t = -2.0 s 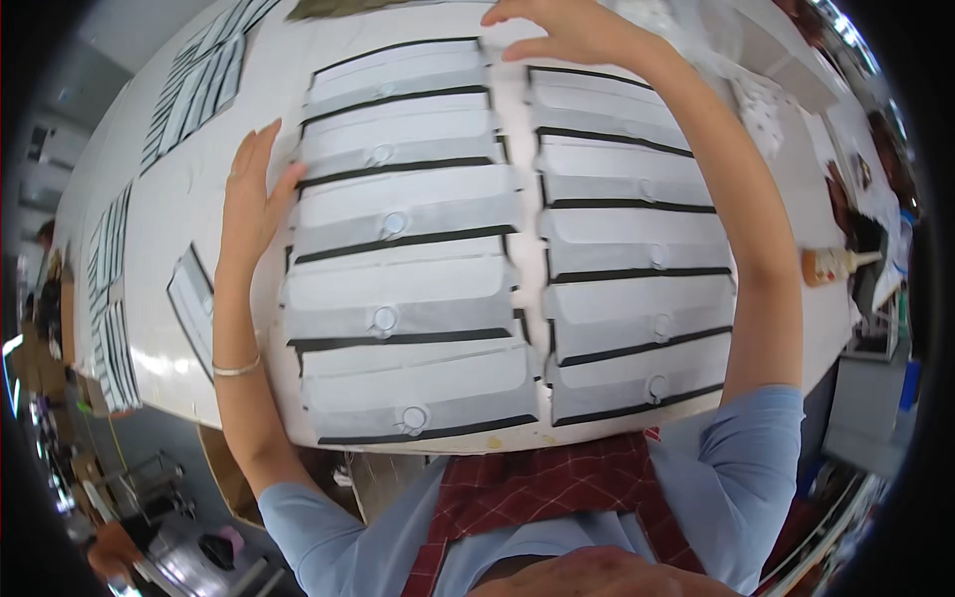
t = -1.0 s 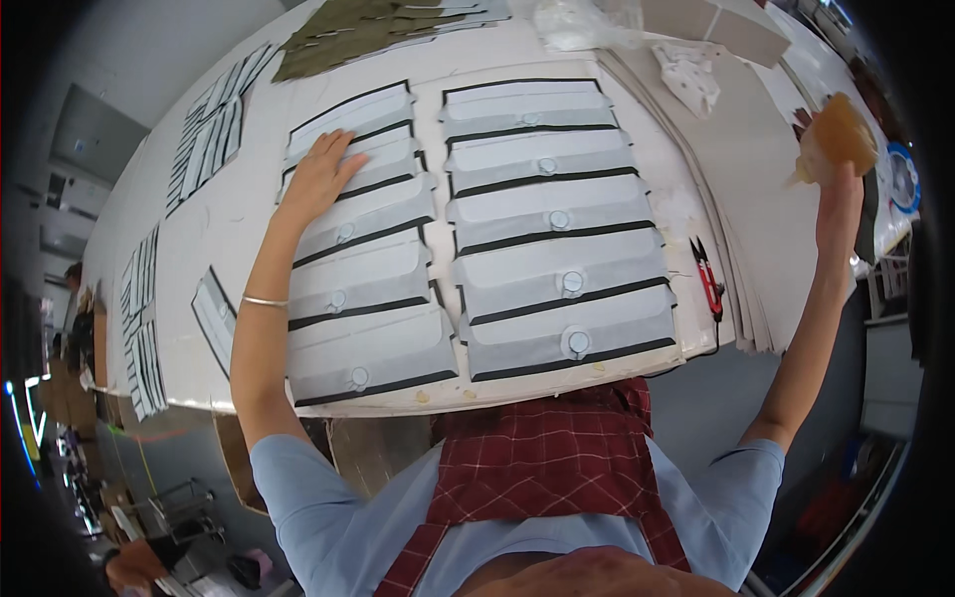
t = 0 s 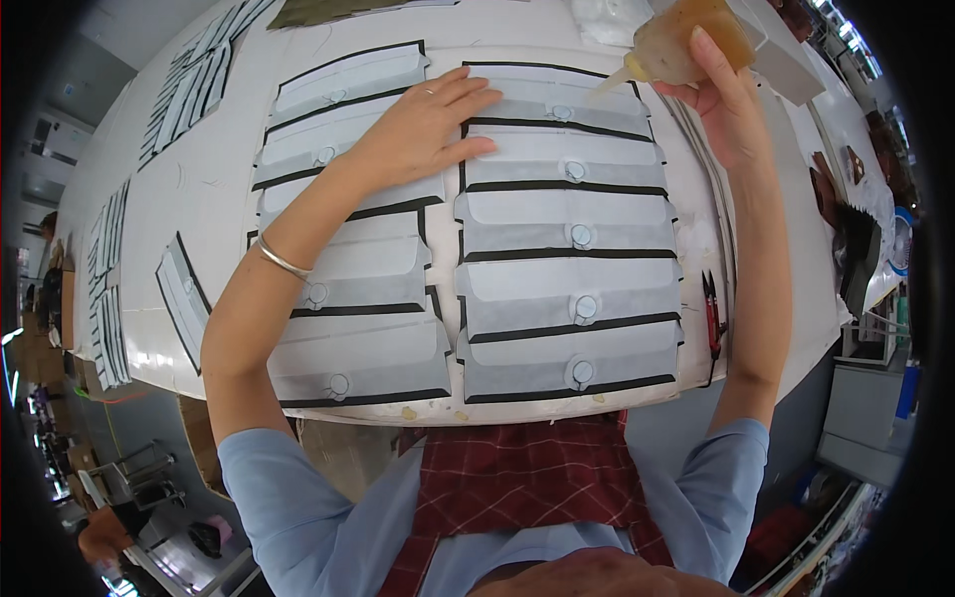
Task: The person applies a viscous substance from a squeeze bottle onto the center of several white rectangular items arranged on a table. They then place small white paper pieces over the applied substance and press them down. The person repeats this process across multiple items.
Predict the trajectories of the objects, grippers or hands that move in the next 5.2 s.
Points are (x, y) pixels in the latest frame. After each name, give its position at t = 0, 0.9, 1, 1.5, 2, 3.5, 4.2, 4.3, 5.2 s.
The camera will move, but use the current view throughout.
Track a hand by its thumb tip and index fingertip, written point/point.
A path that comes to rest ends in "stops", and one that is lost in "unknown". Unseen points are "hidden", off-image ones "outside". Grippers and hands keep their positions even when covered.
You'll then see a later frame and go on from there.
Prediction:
amber glue squeeze bottle: (688, 43) (654, 31) (656, 27) (663, 25) (652, 29) (609, 60) (598, 60) (607, 60) (648, 110)
left hand: (486, 145)/(490, 96) (507, 156)/(508, 108) unknown
right hand: (701, 37)/(679, 19) (670, 30)/(664, 7) (669, 28)/(663, 5) (693, 24)/outside (675, 31)/(672, 3) (625, 64)/(624, 44) (597, 59)/(610, 36) (606, 72)/(610, 46) (645, 101)/(641, 78)

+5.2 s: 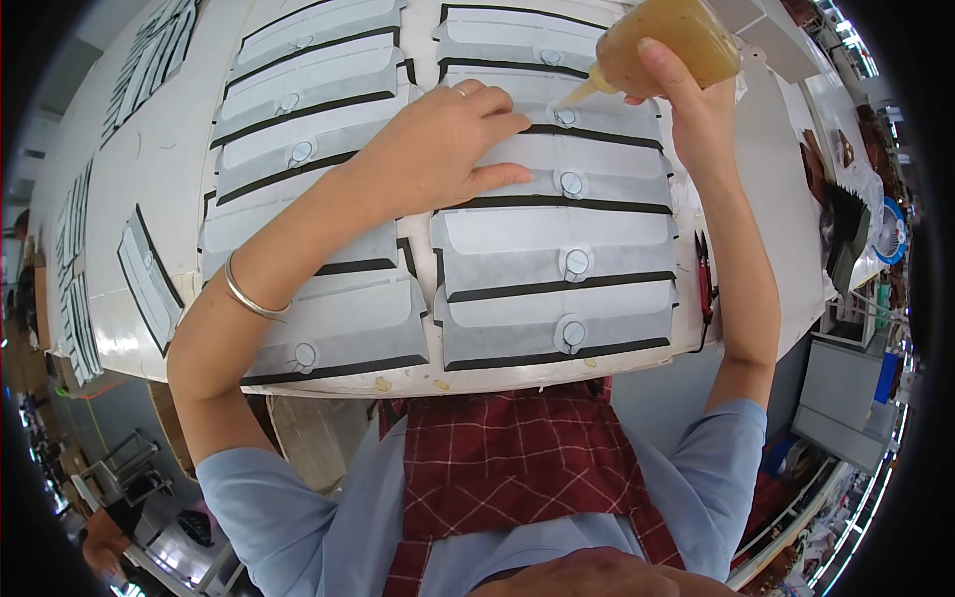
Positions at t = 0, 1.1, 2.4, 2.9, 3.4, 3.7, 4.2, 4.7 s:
amber glue squeeze bottle: (664, 48) (828, 135) (821, 233) (696, 221) (827, 276) (793, 311) (700, 321) (769, 385)
left hand: (515, 176)/(518, 126) (524, 233)/(537, 151) (515, 331)/(543, 241) (509, 369)/(538, 285) (507, 370)/(539, 285) (504, 414)/(536, 331) (501, 419)/(528, 342) unknown
right hand: (650, 45)/(644, 25) (824, 140)/(807, 75) (858, 272)/(825, 156) (664, 266)/(663, 163) (847, 331)/(848, 203) (819, 359)/(791, 217) (673, 387)/(689, 241) (744, 472)/(808, 326)

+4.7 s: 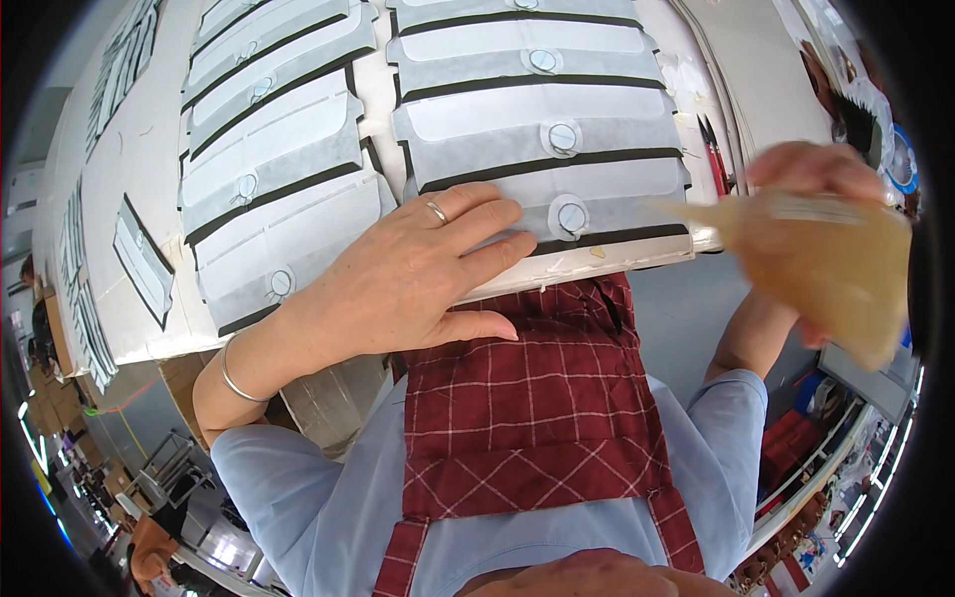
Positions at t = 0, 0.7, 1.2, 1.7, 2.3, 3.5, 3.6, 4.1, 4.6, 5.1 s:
amber glue squeeze bottle: (818, 263) (703, 134) (714, 222) (826, 260) (734, 157) (771, 15) (772, 4) (299, 62) (285, 81) (294, 50)
right hand: (799, 384)/(848, 178) (680, 246)/(666, 43) (666, 335)/(673, 131) (832, 401)/(848, 178) (752, 188)/(709, 87) unknown

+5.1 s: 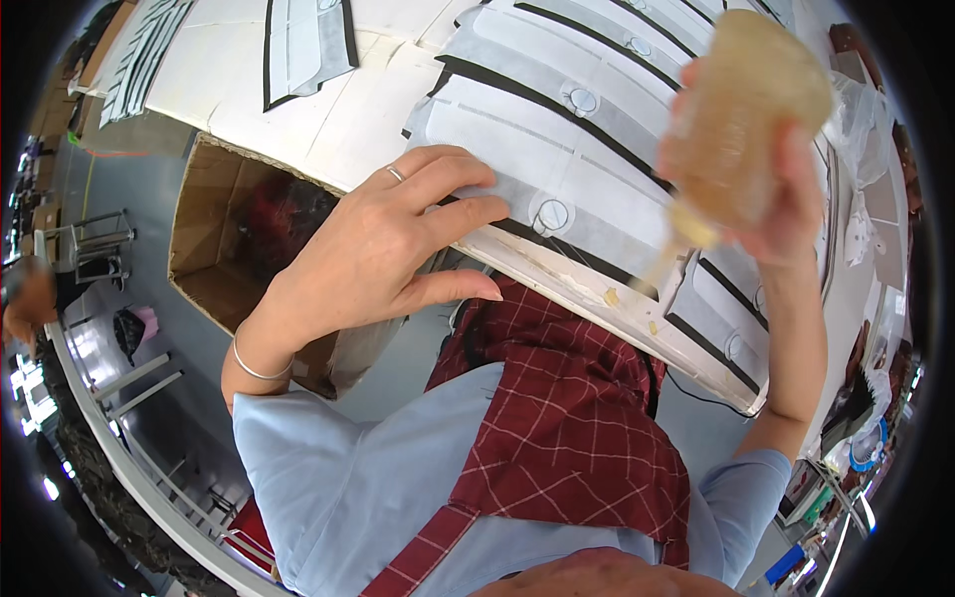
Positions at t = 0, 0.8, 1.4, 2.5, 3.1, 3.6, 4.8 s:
amber glue squeeze bottle: (740, 122) (712, 30) hidden (770, 68) (839, 91) (752, 16) (823, 46)
left hand: (488, 304)/(495, 211) (535, 202)/(541, 107) (555, 163)/(563, 84) (602, 150)/(609, 79) (601, 145)/(609, 79) (621, 97)/(614, 34) (623, 64)/(611, 14)
right hand: (809, 116)/(697, 64) (724, 19)/(690, 8) unknown

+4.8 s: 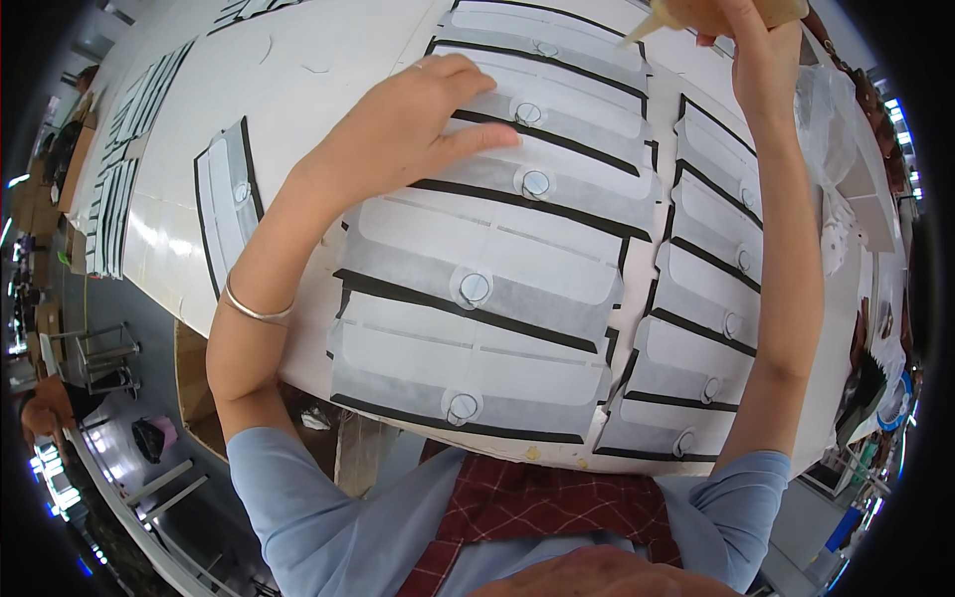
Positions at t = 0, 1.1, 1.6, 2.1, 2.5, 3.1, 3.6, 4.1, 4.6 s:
amber glue squeeze bottle: (719, 13) outside (670, 5) (719, 37) (720, 43) (756, 72) (728, 88) (727, 106) (741, 128)
left hand: (507, 143)/(488, 83) (531, 120)/(501, 53) (527, 115)/(497, 52) (610, 124)/(597, 64) (608, 141)/(603, 76) (595, 109)/(598, 79) (577, 192)/(583, 133) (572, 191)/(583, 134) (571, 260)/(592, 188)
right hand: outside outside outside (719, 19)/(710, 18) (715, 26)/(706, 22) (781, 65)/(747, 51) (732, 74)/(716, 67) (748, 97)/(718, 81) (748, 123)/(731, 105)

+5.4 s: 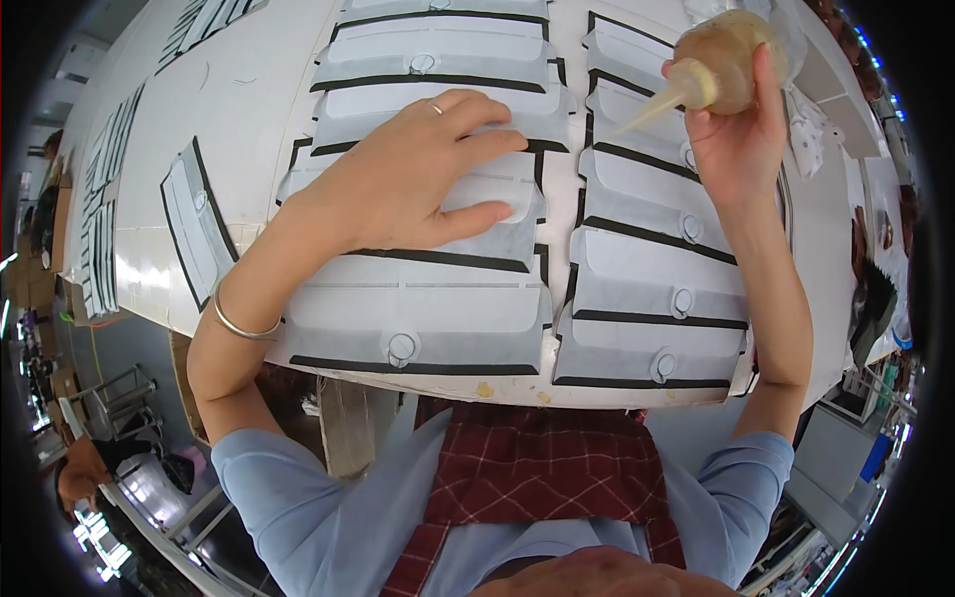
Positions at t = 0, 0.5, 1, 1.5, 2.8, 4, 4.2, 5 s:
amber glue squeeze bottle: (724, 64) (668, 117) (663, 144) (710, 170) (693, 219) (694, 188) (714, 166) (696, 122)
left hand: (493, 227)/(516, 145) (479, 309)/(509, 205) (482, 304)/(511, 199) (482, 382)/(516, 268) (567, 243)/(603, 211) (579, 177)/(607, 140) (582, 154)/(609, 120) (584, 99)/(601, 78)
right hand: (756, 56)/(702, 33) (672, 115)/(648, 84) (667, 146)/(639, 109) (748, 176)/(689, 127) (691, 241)/(690, 183) (700, 198)/(677, 155) (746, 163)/(699, 128) (703, 114)/(675, 95)

